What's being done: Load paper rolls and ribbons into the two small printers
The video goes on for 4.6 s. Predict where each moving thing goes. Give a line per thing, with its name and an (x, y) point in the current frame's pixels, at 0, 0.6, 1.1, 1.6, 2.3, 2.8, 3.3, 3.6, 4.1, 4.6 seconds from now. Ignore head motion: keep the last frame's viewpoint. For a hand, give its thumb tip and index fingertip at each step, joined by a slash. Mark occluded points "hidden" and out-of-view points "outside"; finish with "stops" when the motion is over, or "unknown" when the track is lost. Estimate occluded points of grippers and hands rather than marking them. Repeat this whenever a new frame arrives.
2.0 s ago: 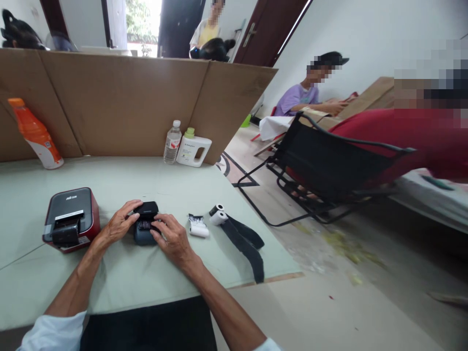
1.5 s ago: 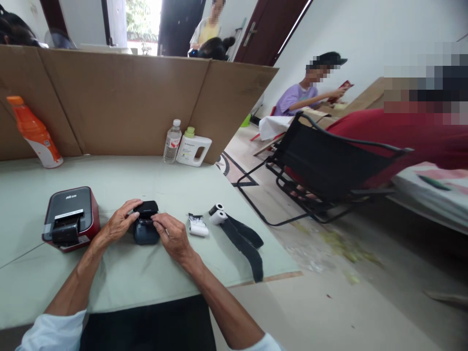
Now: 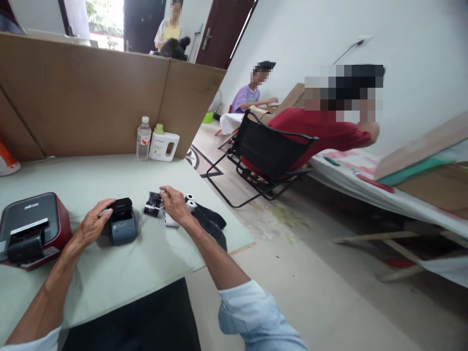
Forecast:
white paper roll with short printed end: (170, 219) (170, 218) (168, 221) (169, 227) (168, 235) (131, 231) (112, 223) (111, 223) (112, 223) hidden
right hand: (162, 192)/(158, 193) (170, 227)/(169, 223) (170, 227)/(173, 216) (170, 228)/(170, 216) (177, 234)/(167, 234) (147, 224)/(143, 226) (129, 222)/(120, 223) (128, 223)/(121, 224) (126, 220)/(126, 226) (125, 226)/(125, 228)

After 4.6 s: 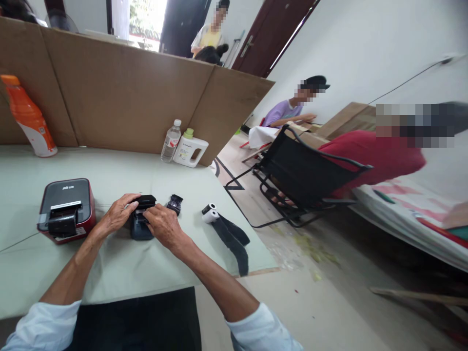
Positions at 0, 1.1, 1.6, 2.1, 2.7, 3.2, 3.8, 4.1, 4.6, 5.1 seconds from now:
small black ribbon roll: (174, 204) (174, 204) (174, 204) (174, 204) (174, 204) (174, 204) (174, 204) (174, 204) (179, 207) (184, 207)
left hand: (137, 202)/(143, 197) (137, 209)/(143, 201) (137, 212)/(144, 205) (137, 212)/(143, 205) (138, 213)/(143, 205) (137, 237)/(143, 207) (137, 235)/(142, 204) (136, 234)/(142, 202) stops
right hand: (145, 219)/(145, 221) (147, 229)/(140, 222) (145, 234)/(143, 225) (152, 218)/(148, 204) (154, 220)/(151, 205) (152, 219)/(150, 205) (149, 219)/(149, 203) (162, 207)/(163, 194) (176, 214)/(176, 209) (144, 216)/(146, 202)

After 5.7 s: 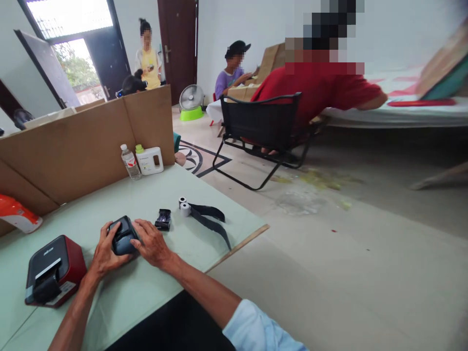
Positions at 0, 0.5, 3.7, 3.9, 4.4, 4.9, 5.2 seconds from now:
small blue-black printer: (124, 237) (145, 206) (139, 217) stops
red and black printer: (56, 271) (56, 271) (87, 258) (109, 248) (112, 251) stops
black ribbon roll with loose tail: (46, 288) (46, 288) (92, 269) (113, 259) (119, 259) stops
left hand: (128, 252)/(120, 223) (148, 220)/(141, 196) (95, 274)/(81, 256) (115, 264)/(99, 245) (107, 273)/(96, 249) (105, 273)/(102, 260) (107, 274)/(103, 260)
right hand: (130, 240)/(130, 223) (129, 244)/(128, 238) (101, 277)/(101, 246) (123, 266)/(121, 235) (128, 265)/(129, 234) (128, 261)/(118, 237) (127, 264)/(120, 235)

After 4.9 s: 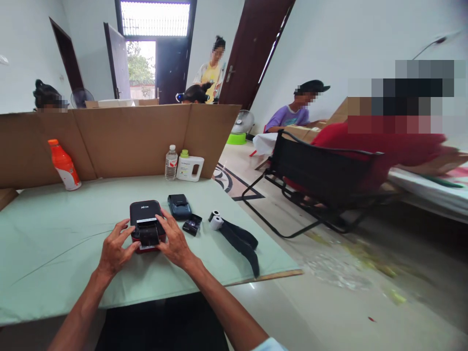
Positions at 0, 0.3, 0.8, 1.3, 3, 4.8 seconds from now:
red and black printer: (147, 225) (147, 225) (148, 225) (148, 225) (139, 228) (144, 215)
black ribbon roll with loose tail: (148, 235) (148, 235) (149, 235) (148, 232) (142, 241) (190, 218)
left hand: (135, 240)/(136, 228) (136, 242)/(136, 228) (137, 242)/(137, 231) (136, 237)/(137, 228) (126, 217)/(128, 207) (181, 230)/(184, 223)

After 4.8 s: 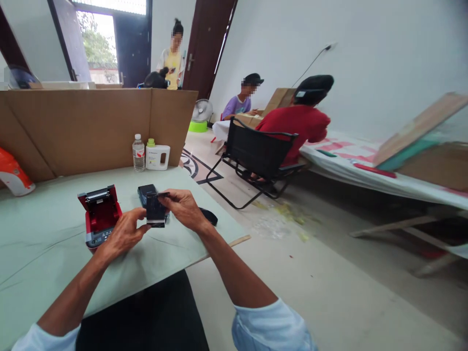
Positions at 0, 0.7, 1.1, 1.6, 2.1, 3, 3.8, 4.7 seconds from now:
black ribbon roll with loose tail: (156, 212) (162, 218) (164, 233) (187, 228) (188, 190) (192, 207) (183, 203) (183, 203)
left hand: (148, 225)/(151, 217) (88, 220)/(91, 216) (157, 247)/(160, 224) (184, 234)/(185, 232) (186, 187)/(183, 188) (183, 214)/(192, 200) (184, 213)/(193, 211) (180, 215)/(190, 212)
right hand: (156, 197)/(157, 204) (165, 205)/(167, 211) (172, 222)/(169, 225) (219, 224)/(214, 224) (210, 195)/(213, 201) (224, 223)/(223, 229) (231, 231)/(224, 224) (207, 248)/(207, 240)

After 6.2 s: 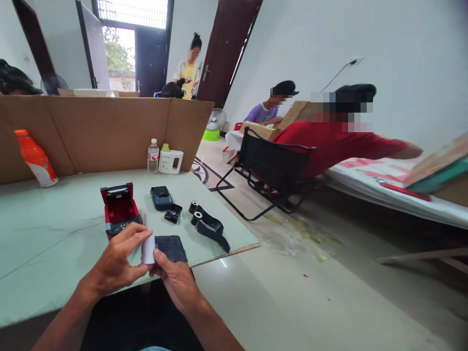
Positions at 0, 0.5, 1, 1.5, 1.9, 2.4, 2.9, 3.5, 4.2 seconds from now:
white paper roll with long black tail: (148, 250) (146, 251) (149, 255) (152, 258) (149, 256) (155, 264) (159, 261) (158, 268) (156, 262)
left hand: (147, 256)/(158, 235) (148, 267)/(142, 229) (140, 264)/(163, 232) (142, 266)/(158, 233) (143, 266)/(146, 231) (146, 268)/(158, 240) (149, 264)/(170, 242) (150, 263)/(173, 244) (149, 271)/(150, 235)
right hand: (154, 249)/(150, 256) (157, 250)/(138, 255) (154, 256)/(144, 266) (161, 255)/(142, 258) (165, 250)/(148, 241) (166, 259)/(143, 254) (169, 259)/(148, 262) (159, 260)/(147, 256) (165, 256)/(143, 253)

